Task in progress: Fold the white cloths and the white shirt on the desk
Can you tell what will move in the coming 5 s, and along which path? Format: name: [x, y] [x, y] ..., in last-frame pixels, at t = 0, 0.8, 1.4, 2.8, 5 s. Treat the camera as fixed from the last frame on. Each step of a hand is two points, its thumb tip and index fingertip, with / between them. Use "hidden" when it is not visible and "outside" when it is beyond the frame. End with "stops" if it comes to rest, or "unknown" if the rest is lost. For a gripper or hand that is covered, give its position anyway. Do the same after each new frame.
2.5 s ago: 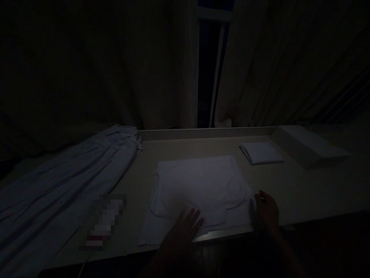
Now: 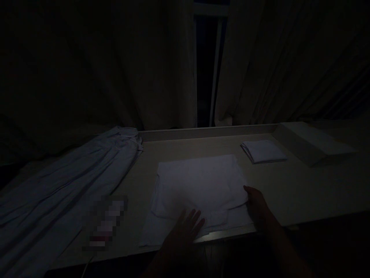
left hand: [197, 241]/[205, 222] [196, 241]/[205, 221] [196, 241]/[205, 221] [172, 208]/[169, 193] [163, 173]/[159, 172]

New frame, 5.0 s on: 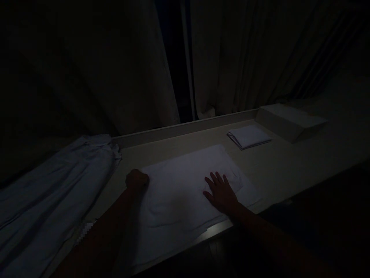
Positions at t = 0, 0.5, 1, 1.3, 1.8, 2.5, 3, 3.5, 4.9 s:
white shirt: [186, 198] [186, 198] [188, 197] [189, 196] [192, 194] [197, 205] [197, 207] [198, 204] [197, 211]

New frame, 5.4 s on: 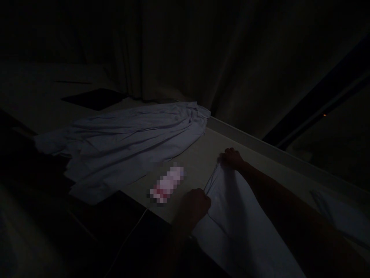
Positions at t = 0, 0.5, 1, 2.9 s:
left hand: [206, 198]/[203, 201] [204, 200]/[202, 193] unknown
right hand: [222, 158]/[222, 157] [219, 167]/[219, 159] [305, 277]/[304, 242] unknown

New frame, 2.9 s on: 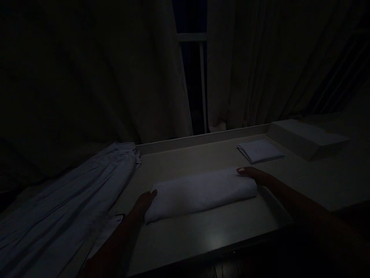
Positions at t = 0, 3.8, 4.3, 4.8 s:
white shirt: hidden [201, 191] [207, 198] [211, 200]

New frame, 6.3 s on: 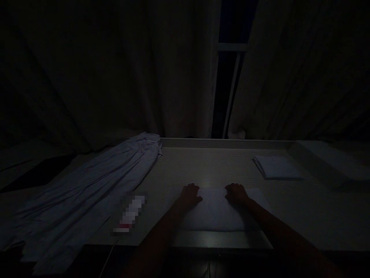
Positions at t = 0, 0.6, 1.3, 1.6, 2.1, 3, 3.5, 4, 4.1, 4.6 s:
white shirt: [219, 208] [214, 209] [213, 207] [212, 204] [212, 205] [214, 201] stops
left hand: [202, 199]/[200, 189] [198, 194]/[198, 191] [198, 188]/[198, 189] [198, 186]/[198, 186] [220, 212]/[220, 197] [220, 212]/[220, 197] [221, 209]/[221, 194] stops
right hand: [227, 196]/[226, 188] [225, 195]/[221, 189] [223, 187]/[223, 188] [222, 185]/[223, 186] [223, 184]/[223, 185] [245, 210]/[247, 196] [254, 206]/[257, 194] [229, 207]/[229, 193] [225, 204]/[225, 191] [242, 189]/[245, 180]

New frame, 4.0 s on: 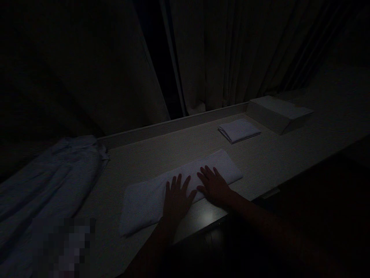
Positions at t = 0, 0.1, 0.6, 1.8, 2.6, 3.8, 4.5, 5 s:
left hand: [195, 192]/[190, 177] [195, 191]/[190, 177] [194, 192]/[190, 177] [150, 217]/[149, 200] [144, 216]/[144, 202] [147, 193]/[145, 181] [193, 202]/[191, 185] [189, 208]/[187, 191]
right hand: [201, 187]/[199, 173] [196, 186]/[194, 173] [211, 163]/[212, 153] unknown

